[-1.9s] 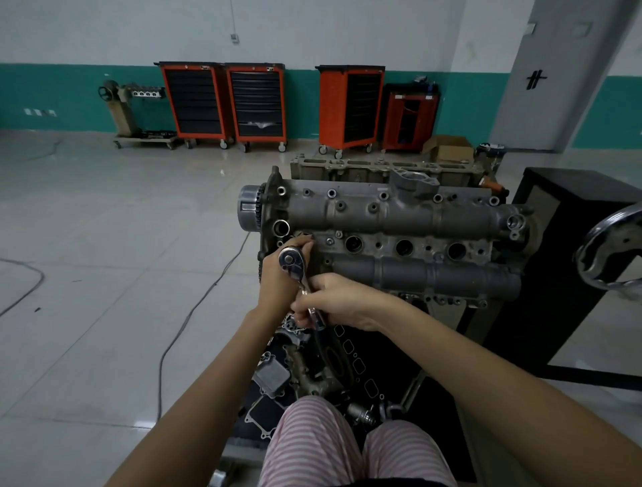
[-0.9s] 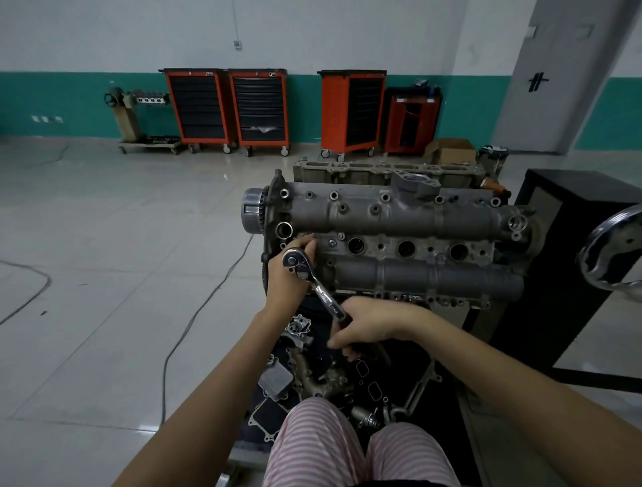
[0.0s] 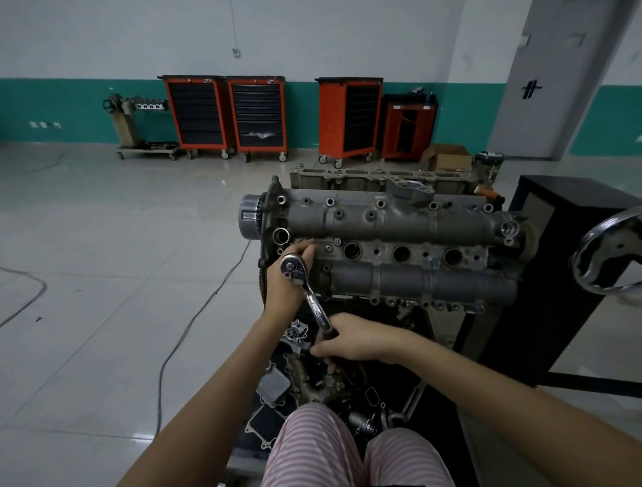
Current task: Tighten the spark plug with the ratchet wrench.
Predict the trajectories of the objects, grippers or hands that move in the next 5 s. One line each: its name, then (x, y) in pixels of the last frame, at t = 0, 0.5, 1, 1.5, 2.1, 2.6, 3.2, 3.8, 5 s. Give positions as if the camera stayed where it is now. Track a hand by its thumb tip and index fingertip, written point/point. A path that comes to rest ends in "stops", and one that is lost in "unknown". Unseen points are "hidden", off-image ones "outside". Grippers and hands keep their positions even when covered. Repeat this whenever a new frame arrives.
chrome ratchet wrench with dark grip: (322, 319) (357, 266) (358, 262) (319, 319) (331, 315) (360, 277) (361, 264) (361, 274) (327, 322)
left hand: (312, 247)/(318, 246) (311, 256)/(318, 247) (309, 261)/(317, 246) (307, 251)/(313, 247) (306, 263)/(312, 248) (305, 273)/(317, 253) (306, 264)/(311, 262) (309, 266)/(312, 254) (303, 257)/(312, 254)
right hand: (314, 352)/(323, 356) (338, 270)/(341, 263) (355, 254)/(353, 245) (296, 326)/(303, 335) (294, 305)/(302, 303) (303, 270)/(304, 256) (262, 252)/(302, 260) (271, 259)/(312, 269) (278, 254)/(286, 297)

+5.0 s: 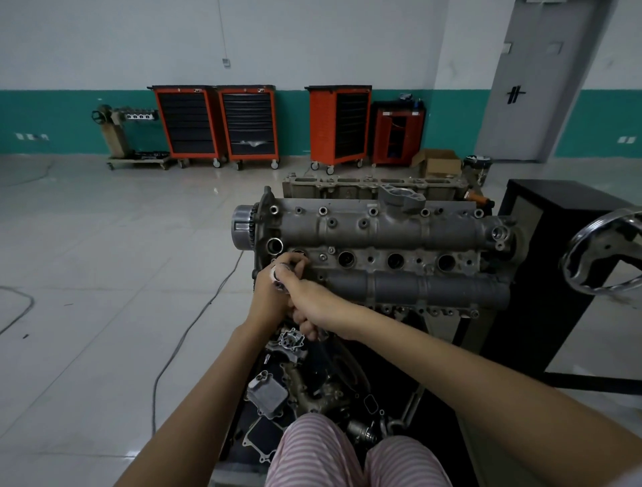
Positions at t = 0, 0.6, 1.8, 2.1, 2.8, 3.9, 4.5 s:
chrome ratchet wrench with dark grip: (323, 331) (349, 301) (357, 261) (315, 331) (321, 329) (356, 280) (350, 293)
left hand: (297, 267)/(306, 264) (297, 269)/(292, 272) (292, 277)/(299, 283) (284, 262)/(297, 276) (297, 259)/(294, 281) (293, 276)/(297, 269) (293, 273)/(299, 281)
right hand: (271, 265)/(281, 308) (272, 266)/(301, 280) (265, 267)/(310, 270) (268, 257)/(274, 287) (274, 255)/(286, 292) (271, 265)/(300, 267) (272, 257)/(297, 259)

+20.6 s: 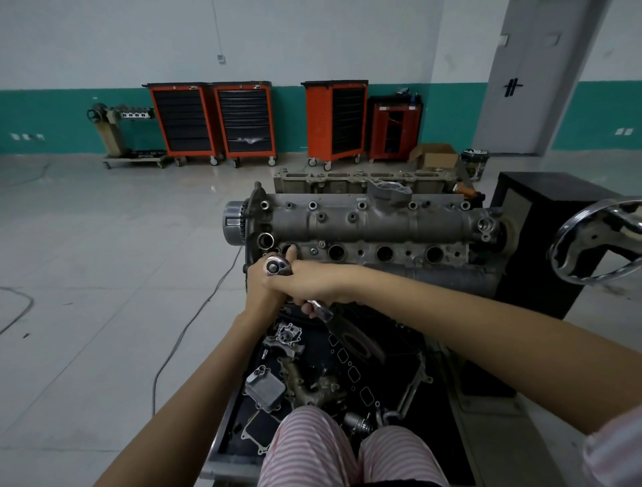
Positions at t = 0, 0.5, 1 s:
chrome ratchet wrench with dark grip: (323, 311) (341, 286) (338, 233)
right hand: (261, 276)/(277, 273) (268, 259)/(295, 286) (264, 220)/(295, 239)

